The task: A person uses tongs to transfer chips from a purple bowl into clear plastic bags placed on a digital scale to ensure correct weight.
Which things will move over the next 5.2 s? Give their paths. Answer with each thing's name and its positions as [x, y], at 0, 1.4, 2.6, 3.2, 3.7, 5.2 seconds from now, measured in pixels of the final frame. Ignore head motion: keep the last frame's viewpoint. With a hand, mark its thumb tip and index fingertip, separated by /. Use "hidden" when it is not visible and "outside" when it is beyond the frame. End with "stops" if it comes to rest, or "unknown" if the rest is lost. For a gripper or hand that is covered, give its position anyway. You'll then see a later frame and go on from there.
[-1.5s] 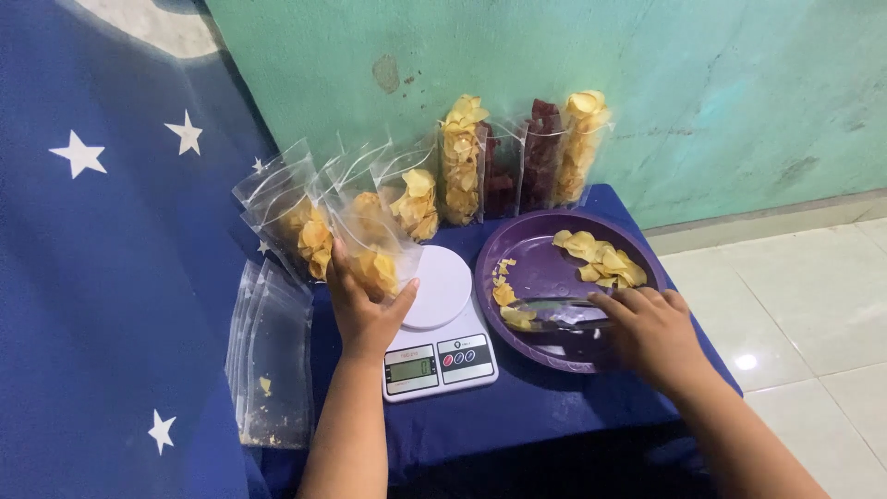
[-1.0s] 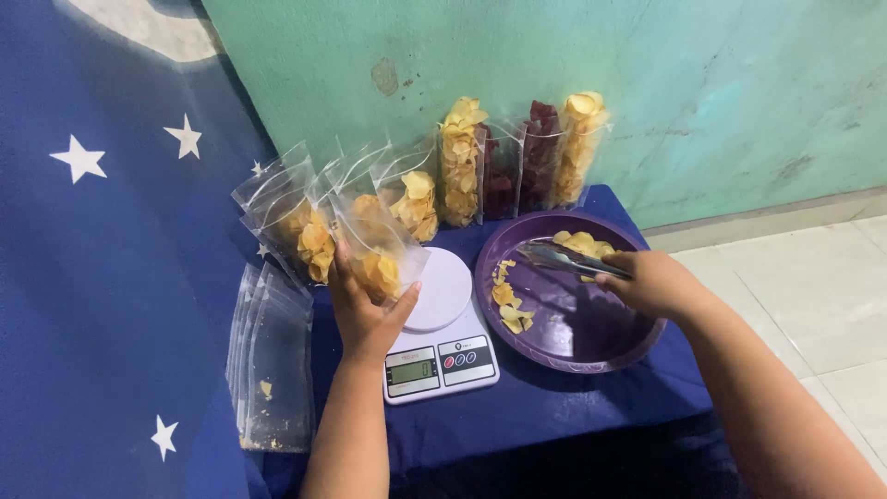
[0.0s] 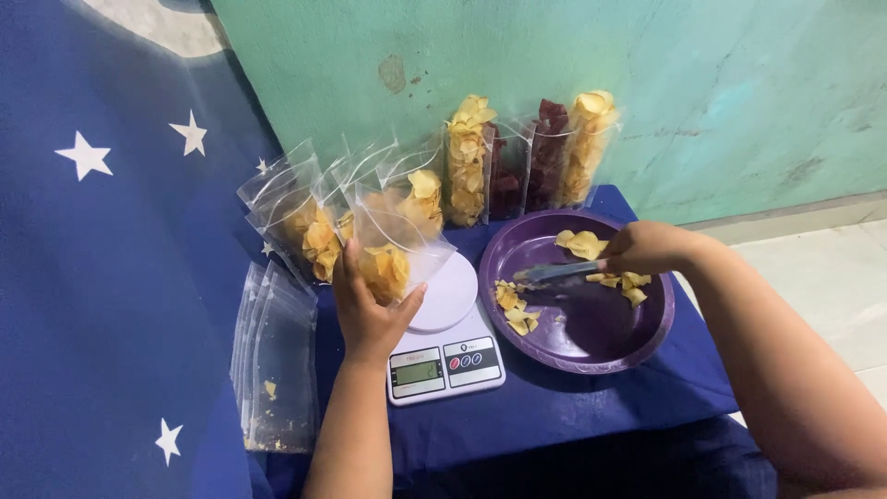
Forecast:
metal tongs: [564, 272] [557, 276] [549, 220] [553, 208] [574, 244] [592, 290]
clear zip bag of yellow chips: [392, 252] [398, 249] [430, 252] [412, 244] [386, 251] [398, 252]
small bunch of yellow chips: [511, 302] [510, 278] [486, 223] [447, 211] hidden hidden
left hand: [427, 286]/[351, 238] [422, 282]/[350, 236] [424, 296]/[375, 239] [433, 288]/[363, 240] [446, 297]/[368, 246] [448, 300]/[367, 241]
right hand: [601, 269]/[606, 263] [592, 283]/[595, 276] [589, 251]/[587, 225] [584, 246]/[589, 215] [603, 266]/[606, 241] [626, 300]/[627, 291]

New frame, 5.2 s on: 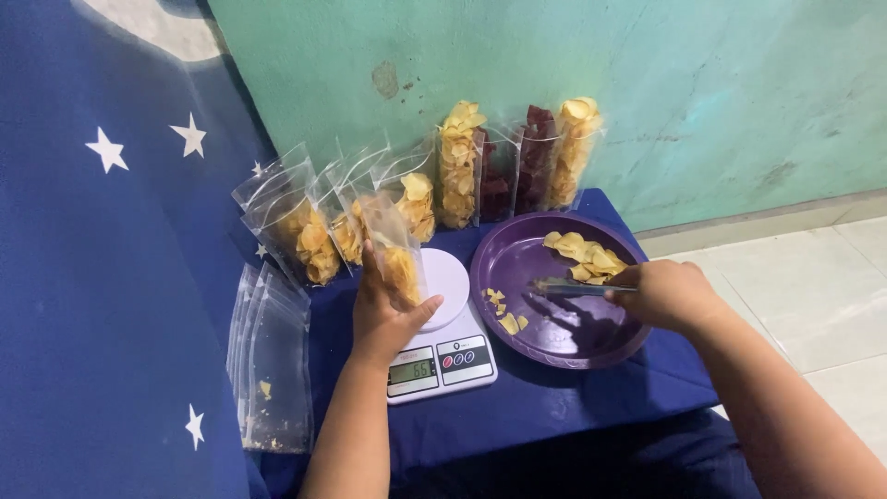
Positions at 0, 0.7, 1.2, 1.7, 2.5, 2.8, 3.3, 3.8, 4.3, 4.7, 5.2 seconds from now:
metal tongs: [582, 290] [580, 310] [581, 311] [568, 316] [546, 308] [548, 307] [573, 268] [524, 235] [540, 227] [571, 299] [544, 298]
clear zip bag of yellow chips: [394, 252] [398, 258] [398, 258] [396, 255] [382, 250] [379, 253] [403, 252] [415, 251] [389, 250] [357, 251] [380, 251]
small yellow chip piece: hidden hidden hidden hidden hidden hidden [511, 306] [511, 306] [511, 306] [511, 306] [495, 296]
left hand: [443, 300]/[364, 242] [383, 294]/[326, 244] [352, 289]/[308, 249] [428, 294]/[346, 241] [427, 291]/[350, 242] [404, 286]/[344, 243] [399, 296]/[360, 237] [415, 303]/[376, 238] [418, 289]/[350, 239] [415, 279]/[326, 245] [420, 283]/[340, 240]
right hand: [615, 299]/[616, 291] [621, 310]/[631, 316] [621, 312]/[634, 316] [606, 315]/[614, 316] [578, 317]/[581, 310] [584, 320]/[584, 306] [608, 292]/[612, 276] [556, 264]/[557, 236] [571, 261]/[575, 230] [602, 299]/[618, 307] [577, 305]/[584, 302]

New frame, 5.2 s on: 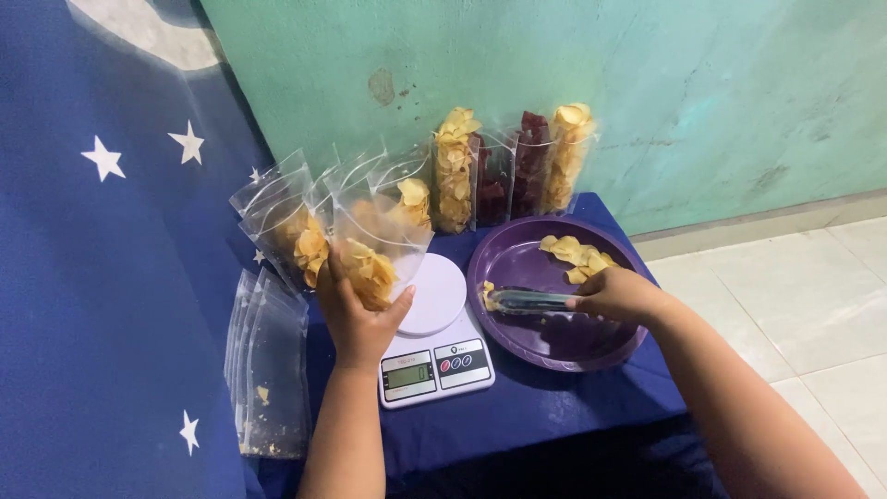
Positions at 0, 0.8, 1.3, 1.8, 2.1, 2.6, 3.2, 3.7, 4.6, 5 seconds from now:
metal tongs: [539, 301] [552, 246] [511, 237] [555, 241] [553, 280] [529, 304] [534, 310] [547, 311] [558, 312] [538, 297]
clear zip bag of yellow chips: [376, 255] [398, 256] [401, 258] [390, 253] [395, 253] stops
small yellow chip piece: [491, 299] [495, 229] [435, 218] hidden hidden hidden hidden hidden hidden hidden
left hand: [416, 287]/[335, 245] [417, 291]/[354, 245] [420, 296]/[360, 243] [417, 289]/[346, 246] [424, 285]/[349, 241] stops
right hand: [573, 308]/[579, 304] [592, 278]/[595, 254] [556, 266]/[547, 237] [588, 263]/[590, 251] [590, 296]/[589, 291] [559, 320]/[559, 315] [571, 331]/[571, 320] [583, 335]/[571, 304] [595, 334]/[602, 332] [567, 323]/[569, 323]

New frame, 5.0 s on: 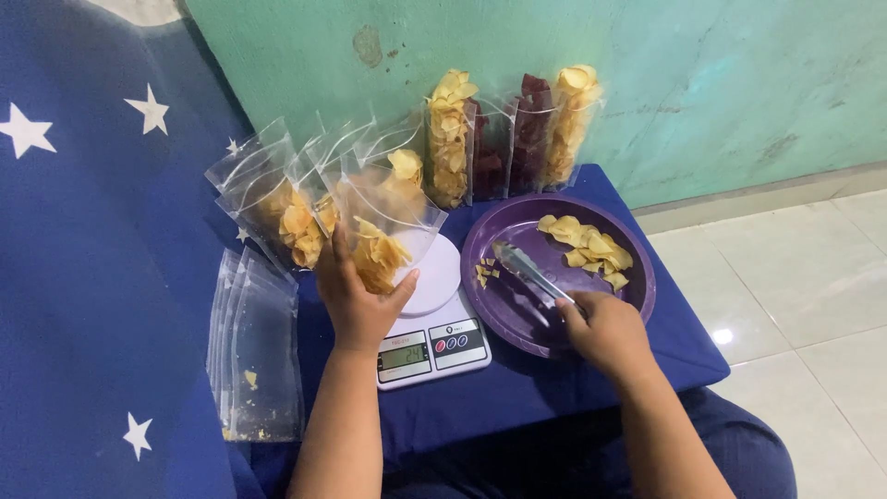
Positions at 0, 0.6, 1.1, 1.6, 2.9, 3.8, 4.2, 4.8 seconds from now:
clear zip bag of yellow chips: [385, 237] [383, 235] [380, 233] [378, 232] [410, 236] stops
left hand: [421, 267]/[339, 221] [419, 269]/[338, 221] [418, 268]/[338, 221] [419, 266]/[338, 222] [378, 259]/[306, 229] [422, 270]/[344, 223] [451, 272]/[351, 219] [456, 268]/[351, 220]
right hand: [564, 305]/[566, 305] [550, 299]/[553, 298] [549, 298]/[549, 297] [550, 298]/[550, 295] [548, 299]/[553, 295] stops

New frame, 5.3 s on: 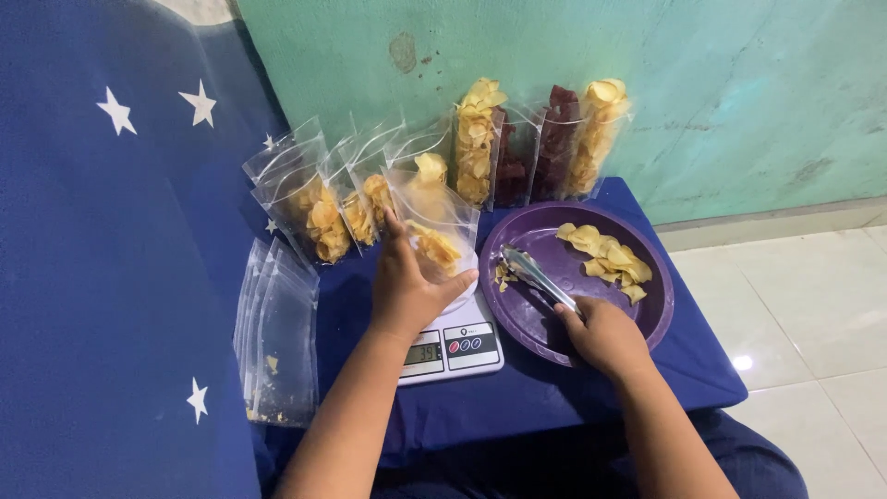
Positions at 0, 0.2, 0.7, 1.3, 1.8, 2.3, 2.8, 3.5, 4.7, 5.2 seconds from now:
metal tongs: [541, 280] [540, 281] [541, 281] [538, 282] [541, 279] [556, 273] [576, 281] [548, 304] [553, 247] [531, 240]
clear zip bag of yellow chips: [435, 237] [435, 238] [420, 226] [425, 224] [400, 224] [413, 244] [417, 242] [420, 246] [430, 243] [421, 237]
left hand: [472, 279]/[384, 212] [487, 281]/[384, 221] [458, 276]/[371, 213] [454, 270]/[426, 255] [416, 253]/[387, 241] [382, 259]/[379, 232] [380, 267]/[382, 233] [386, 266]/[385, 235] [400, 270]/[397, 236] [398, 267]/[392, 232]
right hand: [562, 312]/[569, 308] [562, 313]/[569, 308] [564, 313]/[570, 309] [562, 317]/[568, 310] [563, 314]/[570, 309] [588, 298]/[594, 291] [608, 299]/[617, 298] [585, 313]/[593, 328] [605, 269]/[605, 283] [567, 278]/[572, 242]

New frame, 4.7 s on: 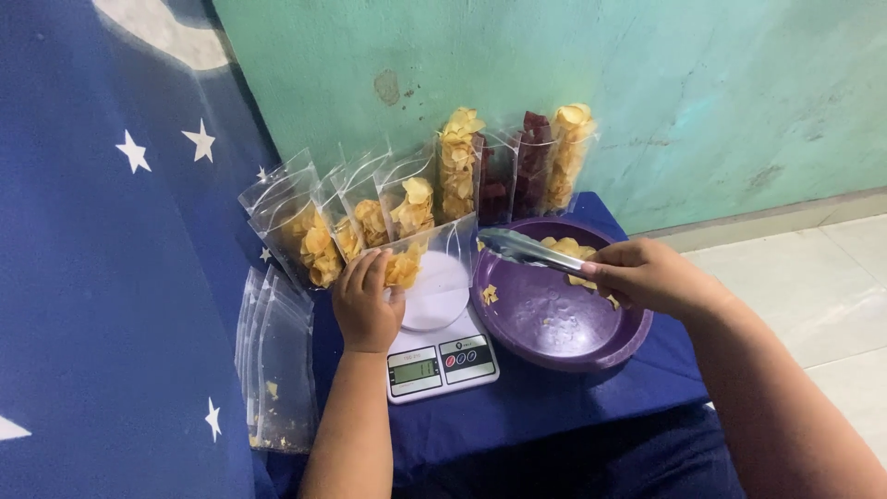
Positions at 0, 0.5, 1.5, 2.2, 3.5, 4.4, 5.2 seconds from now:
metal tongs: [538, 254] [518, 247] [532, 306] [548, 287] [541, 265] [533, 297] [540, 288]
right hand: [587, 270]/[588, 284] [553, 280]/[556, 247] [569, 311]/[578, 316] [589, 295]/[600, 326] [582, 279]/[593, 291] [570, 303]/[578, 317] [582, 301]/[586, 320]

